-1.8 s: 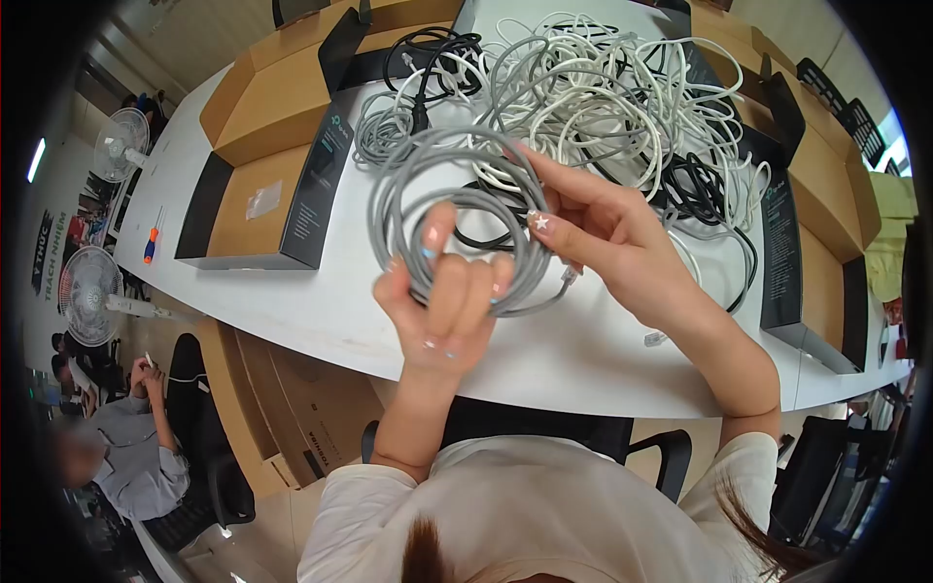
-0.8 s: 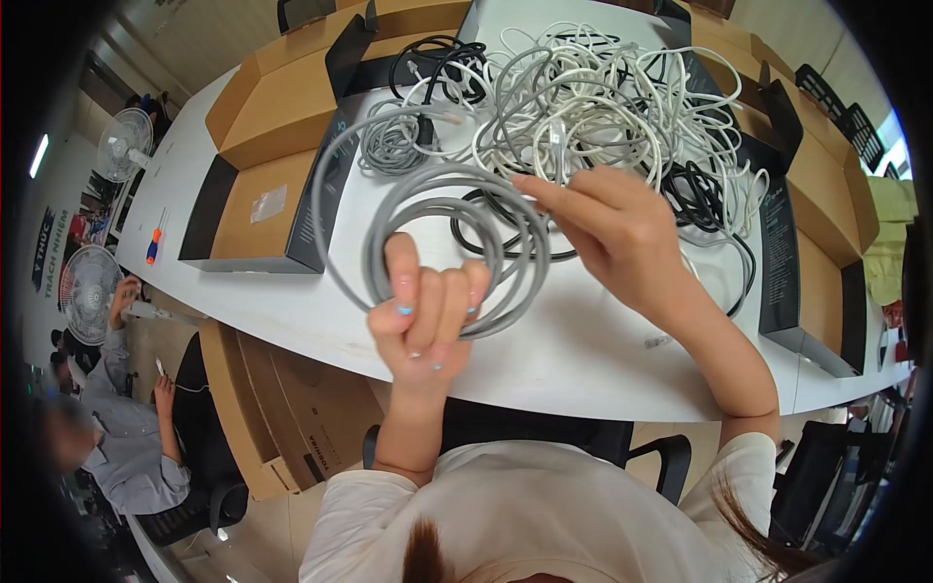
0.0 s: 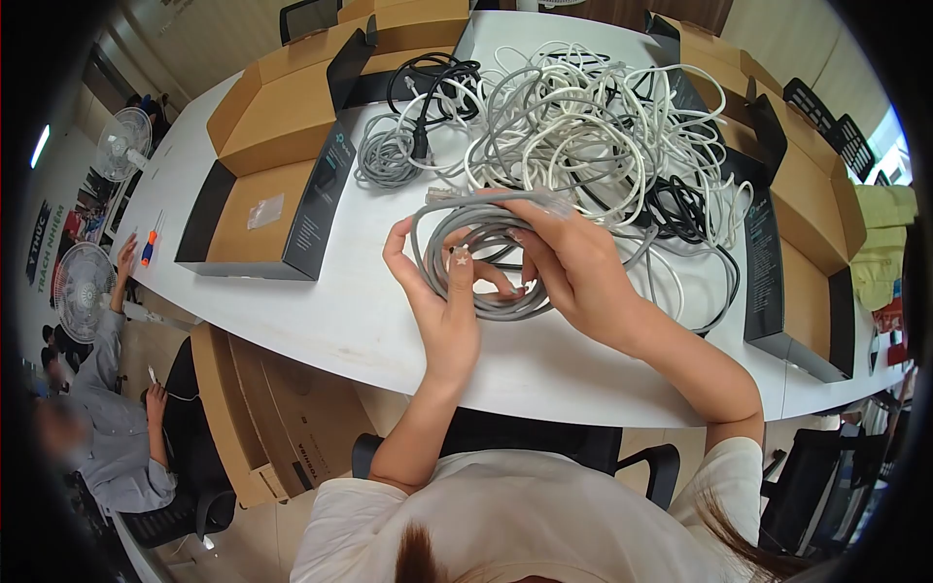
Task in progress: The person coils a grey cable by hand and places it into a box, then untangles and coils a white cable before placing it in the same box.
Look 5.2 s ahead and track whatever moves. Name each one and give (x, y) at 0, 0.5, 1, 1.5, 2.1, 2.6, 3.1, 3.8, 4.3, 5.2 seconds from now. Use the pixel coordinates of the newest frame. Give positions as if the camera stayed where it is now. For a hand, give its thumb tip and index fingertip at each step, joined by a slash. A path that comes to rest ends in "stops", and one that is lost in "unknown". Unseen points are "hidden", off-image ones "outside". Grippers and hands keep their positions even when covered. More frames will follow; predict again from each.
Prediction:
coiled grey network cable: (485, 255) (500, 290) (481, 276) (537, 302) (803, 264) (780, 249) (781, 255) stops
long grey network cable: (525, 120) (525, 120) (525, 120) (525, 120) (525, 120) (525, 120) (525, 120) (525, 120) (613, 212) (849, 236)
left hand: (460, 249)/(414, 218) (489, 270)/(482, 234) (458, 249)/(464, 237) (518, 287)/(518, 257) (523, 300)/(533, 288) (520, 303)/(529, 288) (521, 308)/(531, 292) (525, 307)/(528, 290) (543, 318)/(551, 273) (581, 155)/(614, 109)
right hand: (530, 249)/(494, 201) (512, 282)/(489, 266) (550, 266)/(563, 204) (565, 271)/(547, 222) (812, 262)/(819, 253) (776, 234)/(789, 245) (787, 248)/(792, 255) (799, 221)/(810, 220) (668, 192)/(650, 175) unknown

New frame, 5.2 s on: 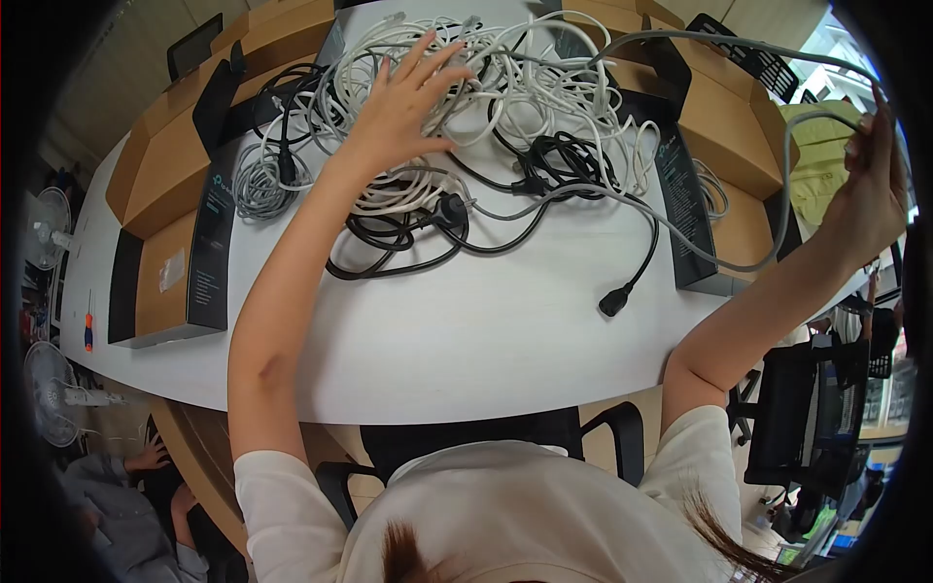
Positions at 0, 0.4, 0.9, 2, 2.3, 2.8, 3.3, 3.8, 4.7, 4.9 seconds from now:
long grey network cable: (780, 160) (774, 175) (773, 184) (686, 141) (689, 127) (745, 177) (694, 187) (617, 183) (476, 215) (549, 143)
white network cable: (466, 95) (432, 81) (440, 130) (328, 222) (328, 222) (368, 263) (270, 234) (268, 203) (339, 209) (279, 166)
left hand: (447, 135)/(472, 78) (392, 113)/(424, 49) (383, 132)/(408, 104) outside outside (387, 319)/(400, 284) (238, 278)/(244, 282) (256, 263)/(255, 259) (367, 217)/(364, 168) (269, 152)/(273, 121)

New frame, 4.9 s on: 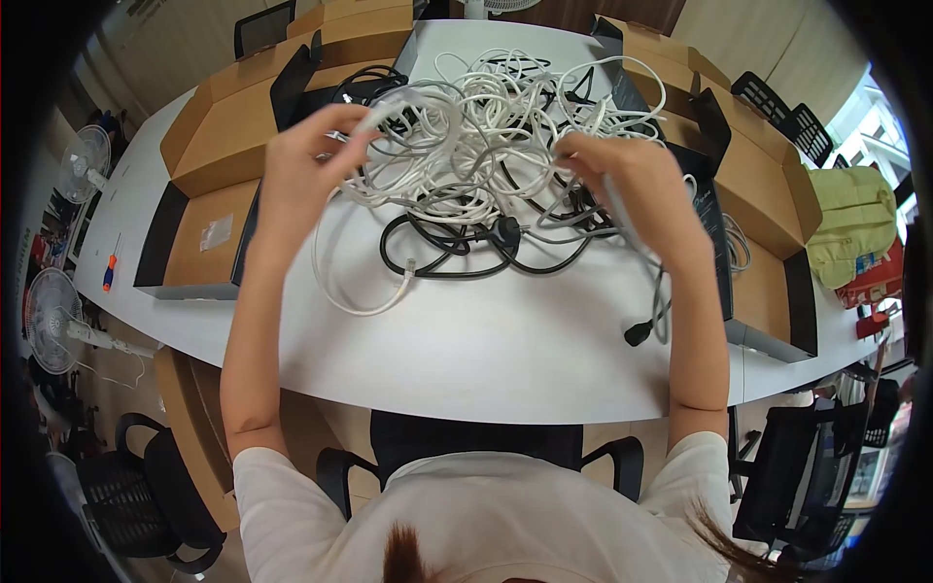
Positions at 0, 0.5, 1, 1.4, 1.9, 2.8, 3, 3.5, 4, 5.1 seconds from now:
long grey network cable: (598, 182) (713, 138) (697, 139) (698, 133) (480, 159) (404, 262) (412, 248) (434, 215) (441, 201) (469, 265)
white network cable: (382, 153) (331, 202) stops
left hand: (366, 139)/(372, 112) (284, 184)/(292, 156) (488, 103)/(484, 65) (561, 74)/(544, 109) (279, 137)/(331, 114) (262, 208)/(288, 200) (361, 269)/(359, 179) (240, 227)/(245, 213) (265, 234)/(273, 223) (302, 213)/(321, 208)
right hand: (570, 163)/(569, 154) (800, 104)/(770, 103) (859, 144)/(824, 123) unknown

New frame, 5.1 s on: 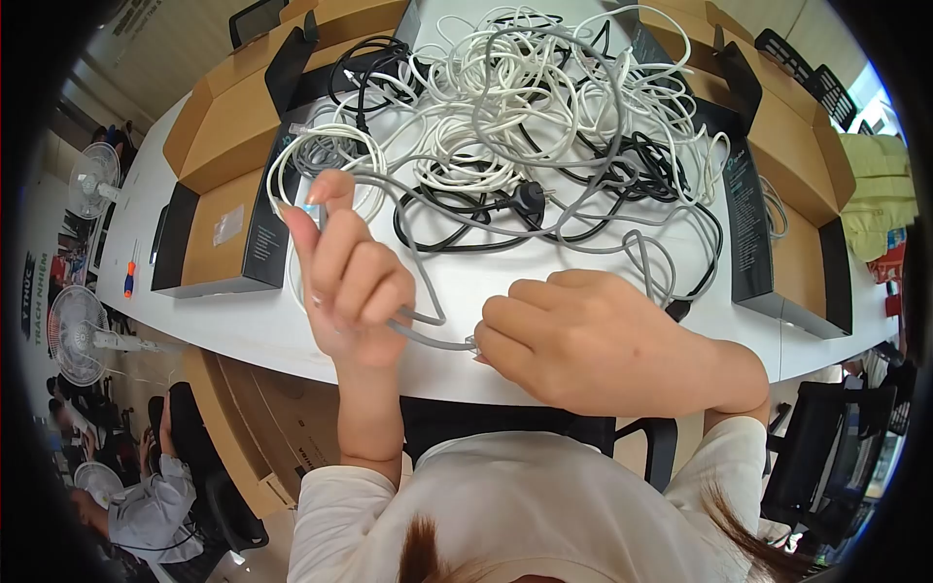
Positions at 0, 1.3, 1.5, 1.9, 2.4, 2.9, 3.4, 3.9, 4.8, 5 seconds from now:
long grey network cable: (481, 245) (477, 243) (464, 256) (468, 263) (481, 257) (476, 256) (463, 235) (526, 267) hidden hidden
left hand: (288, 203)/(303, 196) (321, 308)/(311, 310) (333, 359)/(317, 351) (349, 303)/(356, 352) (399, 271)/(412, 307) (379, 284)/(380, 315) (234, 268)/(243, 296) (515, 331)/(563, 293) (585, 122)/(587, 97) (771, 159)/(755, 121)
right hand: (522, 359)/(526, 346) (522, 301)/(518, 290) (485, 287)/(479, 272) (486, 273)/(474, 249) (507, 250)/(485, 230) (497, 224)/(487, 203) (597, 145)/(586, 124) (540, 207)/(522, 187) unknown

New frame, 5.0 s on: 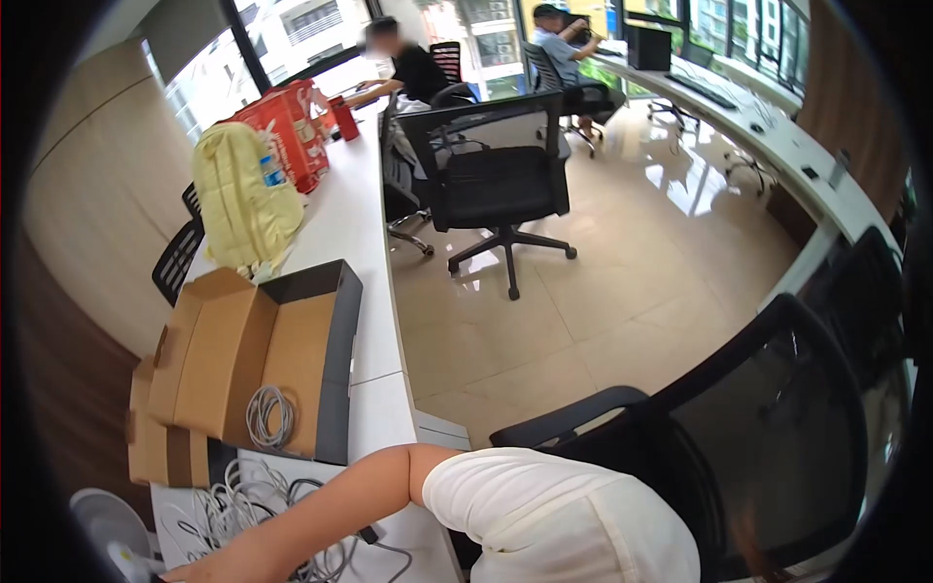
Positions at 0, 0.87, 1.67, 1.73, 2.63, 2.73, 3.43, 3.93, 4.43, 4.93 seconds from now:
long grey network cable: hidden (184, 458) hidden hidden (301, 566) outside (172, 580) (162, 579) hidden hidden
left hand: (219, 568)/(202, 546) (201, 545)/(189, 528) unknown

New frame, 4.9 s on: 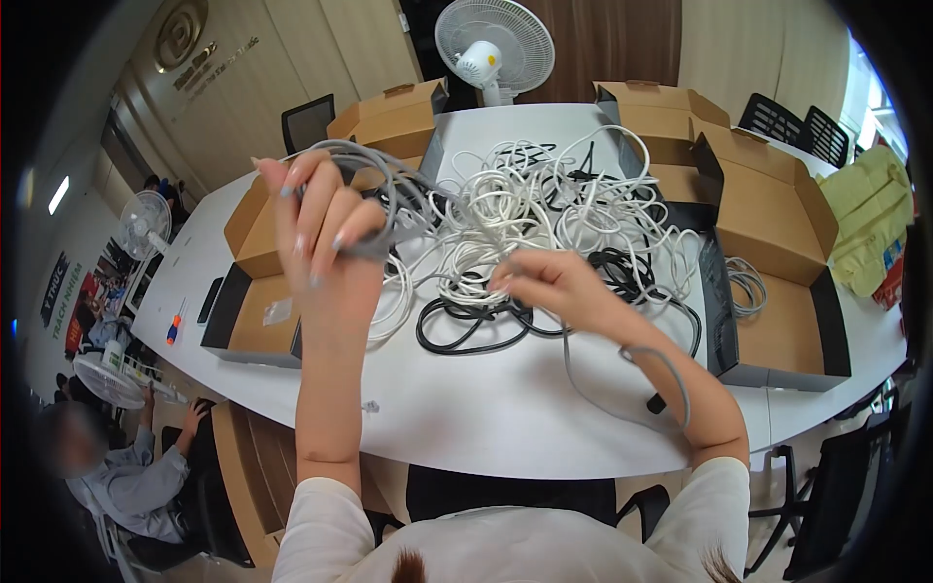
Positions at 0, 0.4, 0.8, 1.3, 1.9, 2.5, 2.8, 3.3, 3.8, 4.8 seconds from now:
long grey network cable: (386, 201) (372, 250) (436, 325) (376, 256) (354, 246) (439, 283) (340, 209) (426, 238) (407, 192) (480, 284)
left hand: (258, 173)/(292, 187) (428, 245)/(422, 226) (423, 344)/(438, 365) (316, 209)/(315, 233) (404, 223)/(400, 208) (338, 320)/(370, 352) (261, 193)/(300, 125) (480, 287)/(481, 237) (247, 204)/(314, 200) (488, 336)/(486, 343)
right hand: (504, 288)/(495, 284) (488, 351)/(491, 335) (513, 323)/(498, 302) (666, 150)/(614, 143) (496, 318)/(479, 306) (535, 248)/(542, 232) (518, 345)/(494, 303) (630, 192)/(614, 208) (594, 183)/(587, 194) (537, 274)/(540, 257)

